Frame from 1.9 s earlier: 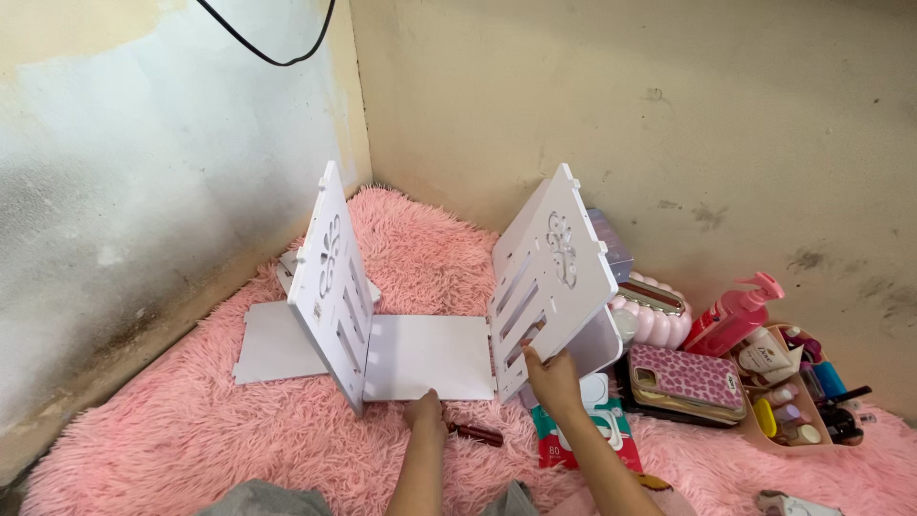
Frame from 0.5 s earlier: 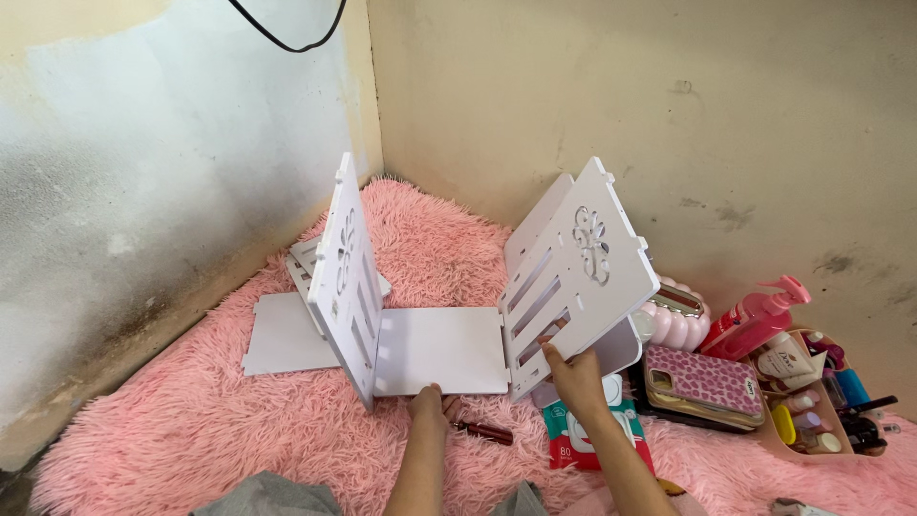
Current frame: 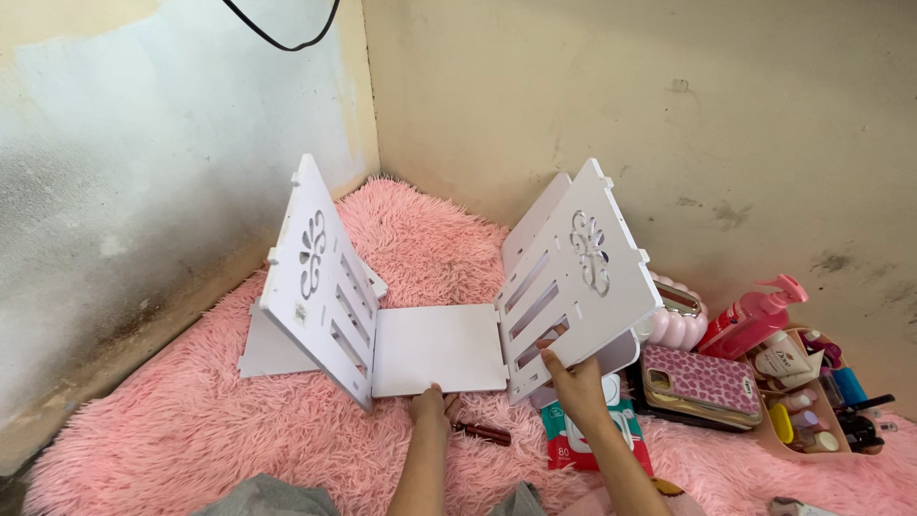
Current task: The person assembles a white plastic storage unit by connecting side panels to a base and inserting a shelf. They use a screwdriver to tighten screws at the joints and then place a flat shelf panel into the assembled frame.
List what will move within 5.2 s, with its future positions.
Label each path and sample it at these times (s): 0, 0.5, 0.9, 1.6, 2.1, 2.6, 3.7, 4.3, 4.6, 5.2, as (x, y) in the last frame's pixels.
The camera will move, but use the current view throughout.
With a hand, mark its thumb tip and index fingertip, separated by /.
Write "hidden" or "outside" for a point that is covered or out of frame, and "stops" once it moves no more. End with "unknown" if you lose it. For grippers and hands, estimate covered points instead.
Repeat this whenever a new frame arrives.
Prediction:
left hand: (435, 385)/(440, 384) (437, 383)/(438, 389) (438, 383)/(439, 386) (449, 376)/(448, 379) (448, 379)/(447, 389) (449, 379)/(442, 387) (461, 347)/(450, 357) (470, 316)/(461, 307) stops
right hand: (546, 352)/(545, 334) (550, 348)/(551, 328) (525, 375)/(546, 344) (515, 385)/(534, 348) (515, 383)/(535, 348) (515, 384)/(532, 351) (505, 385)/(515, 366) (527, 333)/(518, 323) (531, 316)/(522, 307) (536, 318)/(524, 311)

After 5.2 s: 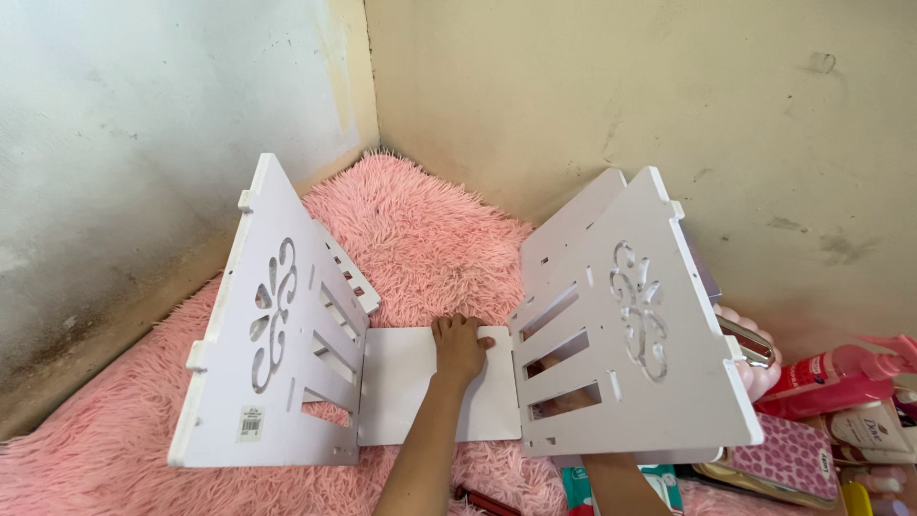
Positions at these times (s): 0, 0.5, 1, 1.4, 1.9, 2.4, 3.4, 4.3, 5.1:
white cut-out side panel without sticker: (613, 330) (591, 326) (576, 315) (568, 323) (591, 368) (564, 384) (582, 373) (580, 316) (583, 321)
white cut-out side panel with sticker: (284, 330) (291, 327) (278, 342) (278, 342) (299, 363) (318, 380) (313, 368) (347, 311) (343, 309)
white base panel: (438, 384) (440, 385) (429, 386) (429, 385) (431, 433) (429, 448) (431, 447) (440, 382) (444, 380)
left hand: (491, 340)/(480, 326) (492, 341)/(481, 330) (474, 387)/(466, 354) (406, 453)/(398, 443) (211, 330)/(277, 303) (334, 328)/(347, 305) (223, 327)/(331, 287) (323, 340)/(373, 338) (333, 333)/(382, 334)
right hand: (561, 349)/(546, 335) (565, 346)/(548, 336) (565, 341)/(543, 331) (606, 345)/(565, 337) (693, 297)/(643, 290) (593, 339)/(583, 291) (698, 327)/(602, 296) (561, 333)/(530, 338) (563, 319)/(529, 323)

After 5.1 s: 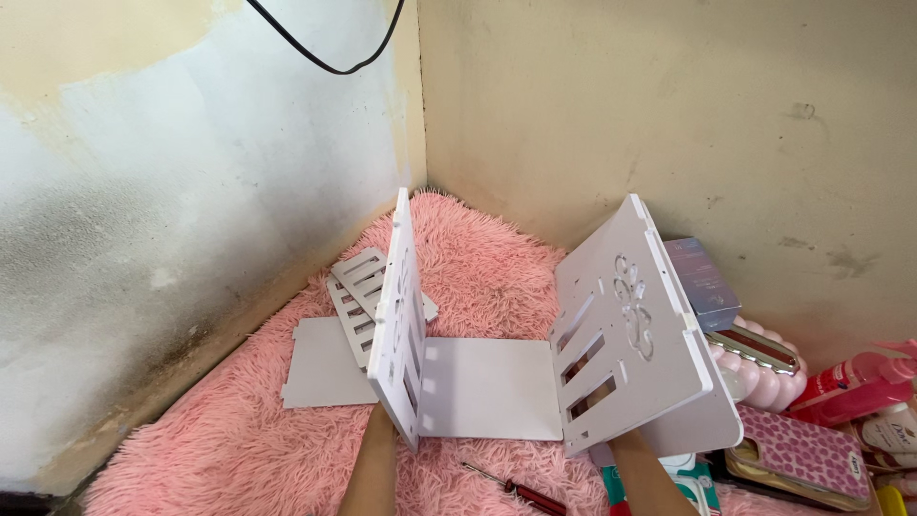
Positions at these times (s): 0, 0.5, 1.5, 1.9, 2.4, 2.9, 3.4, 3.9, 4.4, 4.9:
white cut-out side panel without sticker: (616, 333) (610, 327) (617, 364) (615, 378) (617, 394) (610, 369) (593, 340) (597, 332) (618, 345) (587, 344)
white cut-out side panel with sticker: (401, 320) (406, 319) (418, 347) (427, 351) (416, 353) (416, 353) (413, 309) (398, 300) (437, 249) (472, 225)
white base panel: (489, 387) (488, 389) (487, 441) (498, 457) (521, 479) (521, 479) (499, 421) (491, 406) (501, 392) (486, 353)
left hand: (395, 339)/(433, 344) (377, 336)/(420, 335) (420, 300)/(416, 288) (426, 310)/(406, 266) (596, 404)/(567, 305) (499, 439)/(446, 419) (414, 381)/(404, 372) (404, 361)/(395, 364) (421, 310)/(412, 310) (435, 267)/(438, 257)
right hand: (598, 330)/(565, 335) (613, 324)/(575, 328) (648, 325)/(635, 307) (624, 342)/(635, 303) (642, 344)/(632, 320) (677, 344)/(623, 333) (623, 357)/(592, 353) (596, 382)/(568, 383) (617, 386)/(588, 371) (573, 378)/(577, 370)

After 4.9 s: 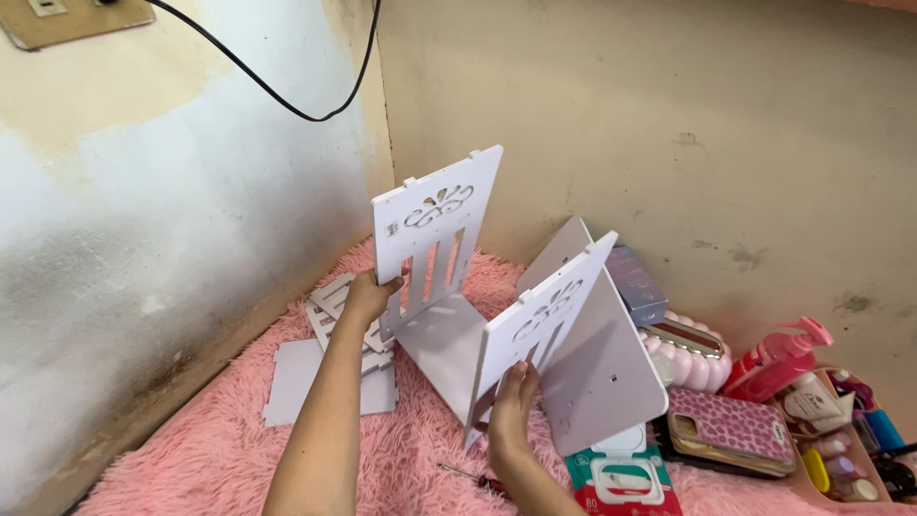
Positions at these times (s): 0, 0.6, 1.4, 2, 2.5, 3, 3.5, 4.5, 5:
white cut-out side panel without sticker: (536, 337) (513, 348) (498, 337) (499, 332) (484, 334) stops
white cut-out side panel with sticker: (433, 241) (466, 239) (454, 233) (456, 229) (453, 225) (454, 226) (453, 218) stops
white base panel: (447, 348) (438, 311) (417, 327) hidden hidden hidden hidden hidden hidden
left hand: (402, 281)/(404, 272) (421, 264)/(419, 258) (434, 390)/(424, 344) (428, 384)/(427, 364) (428, 370)/(415, 358) stops
right hand: (523, 365)/(531, 362) (491, 364)/(497, 371) (489, 365)/(506, 368) (540, 353)/(559, 335) (527, 360)/(547, 344) (554, 417)/(552, 408) (541, 414)/(539, 415) (527, 417)/(527, 412) (483, 419)/(487, 418)

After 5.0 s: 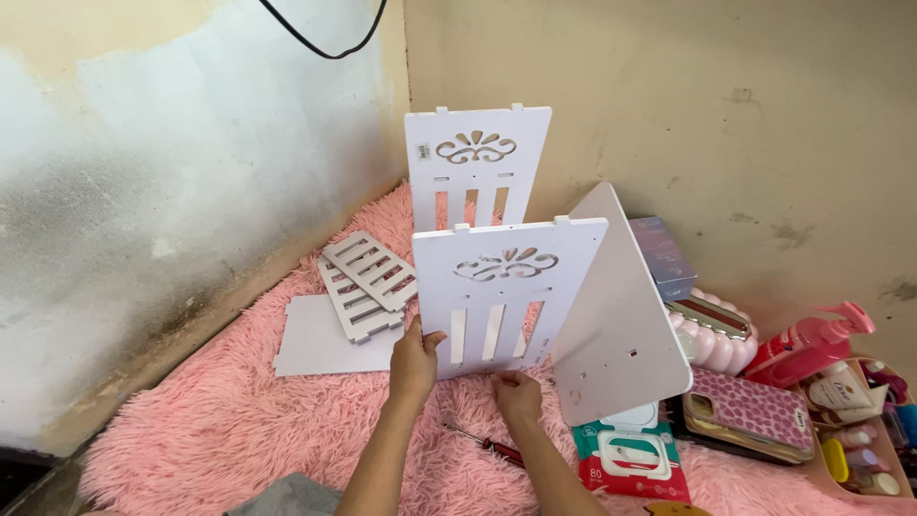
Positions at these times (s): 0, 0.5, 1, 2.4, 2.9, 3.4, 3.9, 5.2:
white cut-out side panel without sticker: (502, 297) (504, 294) (505, 293) (502, 296) (501, 303) (503, 294) (503, 293) (512, 313)
left hand: (441, 329)/(429, 316) (442, 328)/(431, 314) (443, 328)/(431, 315) (431, 358)/(426, 349) (440, 374)/(439, 364) (437, 371)/(436, 362) (441, 373)/(440, 360) (441, 380)/(438, 364)
right hand: (495, 381)/(498, 380) (490, 382)/(492, 378) (484, 379)/(492, 377) (527, 369)/(556, 332) (519, 369)/(523, 347) (522, 366)/(524, 348) (522, 371)/(527, 354) (528, 376)/(533, 365)

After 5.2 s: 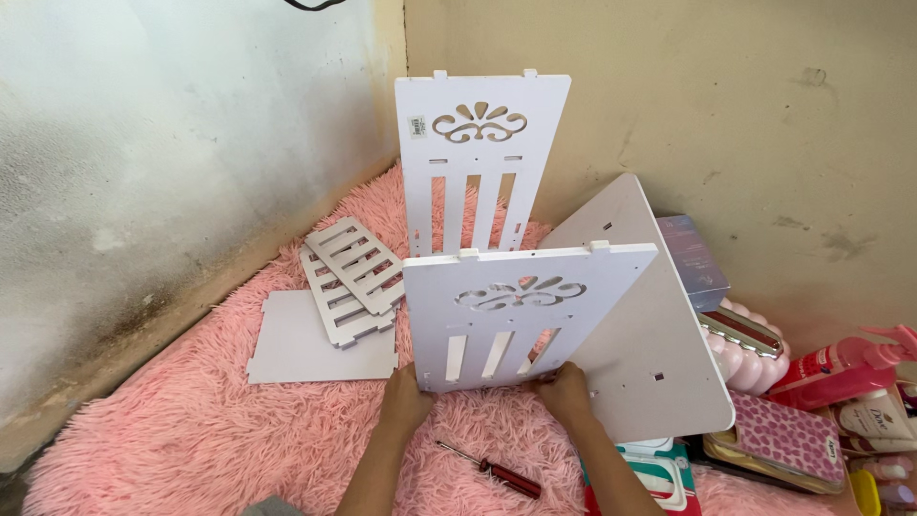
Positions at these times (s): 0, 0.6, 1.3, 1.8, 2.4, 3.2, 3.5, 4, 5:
red-handled screwdriver: (496, 470) (496, 470) (496, 470) (485, 458) (504, 476) (491, 449) stops
left hand: (433, 391)/(430, 374) (448, 403)/(442, 367) (447, 389)/(435, 358) (450, 332)/(418, 288) (426, 315)/(414, 299) (428, 321)/(418, 304) stops
right hand: (528, 387)/(533, 375) (523, 391)/(530, 373) (532, 376)/(548, 371) (496, 475)/(506, 452) (522, 506)/(524, 488) (485, 473)/(496, 463) stops

